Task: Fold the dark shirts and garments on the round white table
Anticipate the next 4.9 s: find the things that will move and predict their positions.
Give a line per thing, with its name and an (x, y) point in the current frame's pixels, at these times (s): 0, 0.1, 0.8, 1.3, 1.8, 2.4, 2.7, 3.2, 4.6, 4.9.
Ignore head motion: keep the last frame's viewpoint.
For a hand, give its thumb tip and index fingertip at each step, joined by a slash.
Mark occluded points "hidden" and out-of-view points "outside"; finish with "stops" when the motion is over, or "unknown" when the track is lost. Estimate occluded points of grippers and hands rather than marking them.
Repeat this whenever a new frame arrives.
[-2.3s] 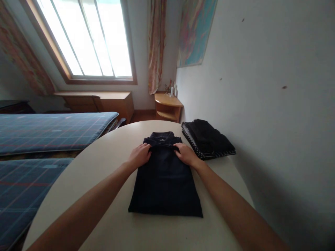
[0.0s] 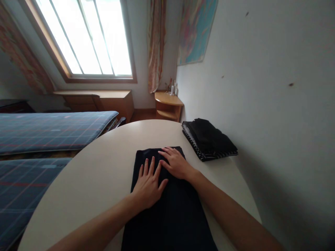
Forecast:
navy collared shirt: (167, 200) (167, 200) (159, 188) (160, 187) (160, 188) (161, 190) (159, 189) (155, 185) (157, 189) (157, 188)
left hand: (166, 179)/(161, 162) (165, 178)/(161, 161) (191, 242)/(199, 207) (197, 244)/(196, 240) outside/(209, 240) (169, 194)/(169, 173) (155, 177)/(155, 161) (165, 218)/(182, 198) (163, 197)/(165, 174) (164, 204)/(168, 183)
right hand: (161, 160)/(158, 152) (161, 160)/(157, 151) (169, 150)/(170, 143) (181, 147)/(177, 142) (180, 147)/(174, 144) (164, 156)/(165, 148) (168, 153)/(174, 150) (176, 148)/(180, 145) (177, 146)/(178, 145) (177, 141)/(178, 139)

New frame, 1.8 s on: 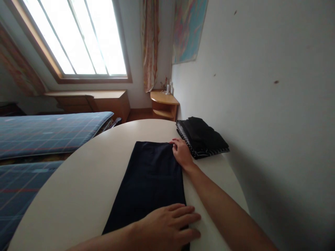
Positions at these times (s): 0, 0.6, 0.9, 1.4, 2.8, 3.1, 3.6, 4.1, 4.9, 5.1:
navy collared shirt: (152, 187) (154, 189) (152, 188) (149, 185) (151, 188) (149, 187) (134, 202) (140, 193) (143, 204) (141, 207)
left hand: (192, 246)/(199, 234) (161, 192)/(162, 172) (148, 177)/(149, 161) (158, 217)/(173, 196) (156, 195)/(157, 173) (156, 202)/(161, 182) (111, 161)/(118, 167) (117, 174)/(118, 173) (129, 178)/(134, 166) unknown
right hand: (173, 146)/(167, 143) (158, 155)/(159, 147) (161, 152)/(168, 149) (169, 147)/(174, 144) (171, 144)/(172, 143) (170, 140)/(171, 138) (145, 156)/(144, 152) (126, 219)/(123, 220) (125, 213)/(128, 185) (136, 192)/(139, 176)

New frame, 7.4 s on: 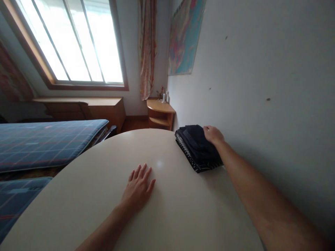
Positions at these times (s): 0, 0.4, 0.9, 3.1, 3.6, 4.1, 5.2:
navy collared shirt: (199, 142) (200, 144) (203, 144) hidden (171, 168) hidden (57, 98)
right hand: (203, 128)/(204, 129) (193, 132)/(193, 132) (161, 180)/(163, 166) unknown

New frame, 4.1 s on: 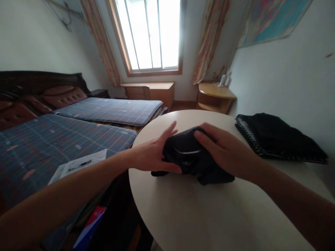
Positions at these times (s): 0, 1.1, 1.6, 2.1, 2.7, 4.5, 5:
navy collared shirt: (193, 155) (229, 57) (312, 87) (307, 106) hidden (298, 239) (298, 239)
black shirt: (283, 135) (283, 135) (283, 135) (283, 135) (288, 131) (257, 113) hidden
right hand: (194, 132)/(195, 141) (206, 157)/(206, 130) outside outside/(318, 12) (266, 135)/(273, 133) (302, 111)/(301, 119) unknown

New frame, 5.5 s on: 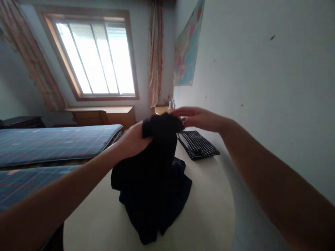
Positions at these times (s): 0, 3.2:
black shirt: (151, 160) (138, 194)
black shirt with white stripes: (199, 144) (169, 101)
right hand: (181, 123)/(171, 113) (175, 108)/(171, 99)

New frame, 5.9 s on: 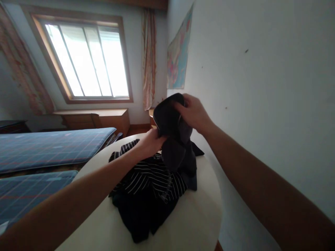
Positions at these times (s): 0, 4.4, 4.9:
black shirt with white stripes: (149, 176) hidden (168, 183)

